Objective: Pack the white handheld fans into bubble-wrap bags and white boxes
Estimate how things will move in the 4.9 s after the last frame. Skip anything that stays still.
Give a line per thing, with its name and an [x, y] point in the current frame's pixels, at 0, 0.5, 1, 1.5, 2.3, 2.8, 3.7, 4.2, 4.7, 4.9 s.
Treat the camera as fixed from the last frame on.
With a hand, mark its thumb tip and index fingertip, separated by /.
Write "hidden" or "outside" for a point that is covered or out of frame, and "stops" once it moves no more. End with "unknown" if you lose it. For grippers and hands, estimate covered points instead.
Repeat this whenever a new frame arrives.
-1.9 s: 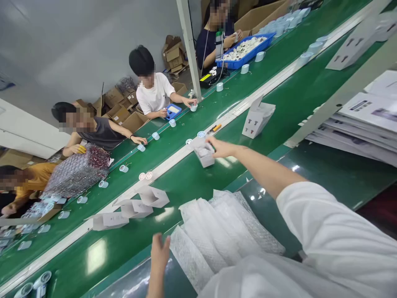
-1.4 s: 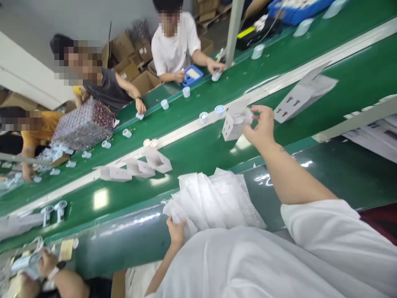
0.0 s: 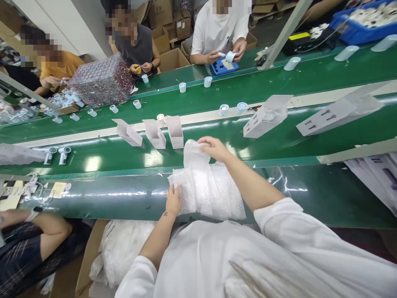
white handheld fan: hidden hidden hidden hidden [115, 188] [115, 188] [115, 188] [115, 184] [142, 182] [176, 181]
thin white wrapping sheet: hidden hidden hidden hidden [142, 223] [188, 218] [158, 194] [173, 177] hidden hidden
left hand: [179, 196]/[180, 186] [156, 207]/[156, 205] [150, 232]/[141, 231] [138, 242]/[139, 240] [139, 214]/[137, 214] [194, 204]/[189, 206] [153, 189]/[152, 192] [121, 190]/[119, 192] [143, 184]/[142, 187] [174, 193]/[172, 188]
right hand: [200, 149]/[196, 144] [185, 181]/[179, 175] [181, 199]/[176, 194] [174, 206]/[176, 204] [179, 184]/[189, 190] [193, 169]/[193, 176] [162, 212]/[161, 189] [174, 182]/[178, 171] [170, 180]/[171, 179] [174, 176]/[175, 173]

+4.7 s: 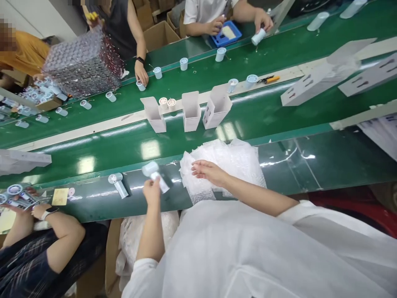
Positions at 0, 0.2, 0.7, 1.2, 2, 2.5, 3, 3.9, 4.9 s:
white product box: [216, 108] [216, 108] [216, 108] [216, 108] [216, 108] [216, 108] [240, 102] [241, 102] [248, 101]
white handheld fan: [156, 175] [201, 168] [225, 196] [232, 193] [262, 170] [268, 69] [253, 83] [250, 81] hidden
bubble-wrap bag: [198, 185] [198, 183] [199, 177] [200, 160] [246, 169] [259, 75] [247, 88] [244, 87] hidden
left hand: [159, 178]/[158, 180] [200, 181]/[195, 176] [206, 177]/[205, 177] [218, 191]/[224, 191] [264, 156]/[248, 152] [218, 117]/[215, 108] [231, 111]/[232, 93] [234, 106]/[230, 101] [243, 109]/[240, 101]
right hand: [193, 168]/[193, 167] [200, 163]/[198, 160] [229, 194]/[211, 182] [226, 182]/[223, 174] [259, 179]/[245, 152] [286, 58]/[285, 56] [268, 70]/[264, 70] [263, 84]/[257, 76] [251, 92]/[250, 86]

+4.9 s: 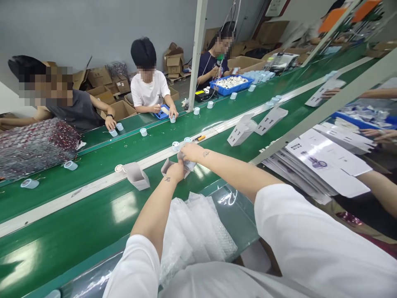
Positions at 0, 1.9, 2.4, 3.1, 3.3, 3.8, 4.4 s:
white product box: [188, 163] [204, 151] stops
white product box: [168, 168] [149, 193] [156, 187] stops
white handheld fan: outside outside [106, 289] [206, 254] [198, 268] [198, 283] outside
bubble-wrap bag: hidden [158, 278] [158, 278] [190, 253] [167, 256] [165, 267] outside
left hand: [185, 172]/[181, 164] [82, 264]/[82, 253] outside [178, 240]/[177, 240] [184, 265]/[182, 258] outside outside
right hand: [185, 160]/[183, 156] [154, 209]/[149, 189] [149, 274]/[152, 271] [207, 256]/[198, 240] [199, 273]/[182, 251] [190, 282]/[189, 266] [199, 297]/[210, 293]

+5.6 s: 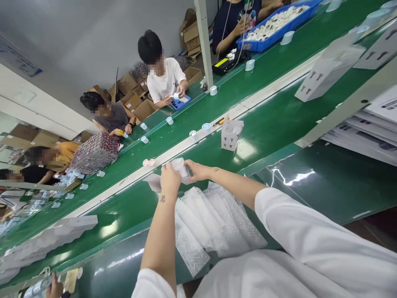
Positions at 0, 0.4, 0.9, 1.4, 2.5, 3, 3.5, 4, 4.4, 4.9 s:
white product box: [153, 182] [153, 182] [153, 182] [153, 182] [153, 182] [153, 182] [153, 182] [178, 167] [176, 176] [193, 161]
bubble-wrap bag: [178, 167] [186, 168] [186, 168] [186, 168] [186, 168] [186, 168] [186, 168] [186, 168] [186, 168] hidden
bubble-wrap bag: [190, 248] [190, 248] [185, 243] [183, 242] [177, 239] [177, 235] [164, 247] [167, 257] [150, 265] [156, 256]
stack of bubble-wrap bags: [217, 222] [217, 222] [217, 222] [217, 222] [211, 232] [210, 229] [202, 232] stops
left hand: [175, 174]/[174, 169] [182, 190]/[183, 188] [205, 275]/[188, 251] [187, 267]/[188, 267] [188, 262]/[189, 250] [189, 258]/[190, 248] [171, 265]/[170, 257] [175, 278]/[175, 270] [162, 285]/[160, 276] [127, 264]/[130, 264]
right hand: [190, 181]/[183, 168] [190, 174]/[184, 162] [198, 171]/[196, 165] [191, 261]/[189, 250] [194, 211]/[194, 202] [214, 219]/[216, 201] [207, 200]/[206, 187] [175, 184]/[175, 181] [166, 210]/[163, 200] [164, 244]/[166, 239]

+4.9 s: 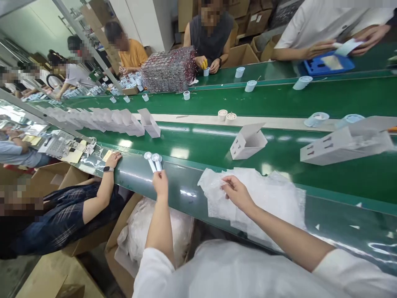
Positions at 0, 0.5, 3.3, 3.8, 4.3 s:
white product box: [248, 142] [248, 142] [248, 142] [248, 142] [254, 152]
white handheld fan: [158, 162] [172, 167] hidden [297, 248] outside
bubble-wrap bag: [213, 189] [205, 183] [171, 230] [232, 204] [308, 128]
left hand: [169, 174]/[168, 176] [168, 181]/[174, 187] [223, 236]/[225, 228] [245, 229]/[243, 191] [323, 125]/[314, 123]
right hand: [221, 186]/[222, 184] [207, 174]/[209, 174] unknown

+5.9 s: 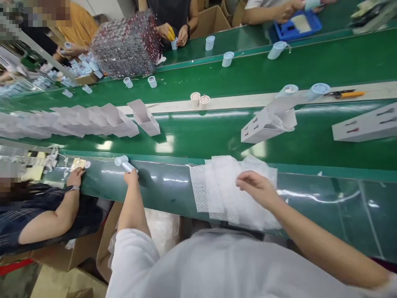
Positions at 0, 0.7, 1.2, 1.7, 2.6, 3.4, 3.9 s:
white product box: [145, 118] [145, 118] [145, 118] [145, 118] [145, 118] [171, 128] hidden
white handheld fan: [126, 165] [232, 186] [233, 220] [241, 221] [225, 205] [150, 119] [171, 111]
bubble-wrap bag: [199, 188] [199, 187] [204, 192] [202, 197] [217, 196] [143, 119] [170, 107]
left hand: [136, 167]/[134, 170] [202, 209]/[205, 207] [208, 212]/[212, 211] [223, 222]/[225, 222] [208, 208]/[211, 204] [132, 126]/[126, 124] [163, 108]/[163, 103]
right hand: [236, 179]/[239, 179] [233, 190]/[229, 185] [239, 226]/[223, 209] [244, 226]/[227, 202] [238, 205]/[242, 205] [177, 126]/[166, 106] unknown

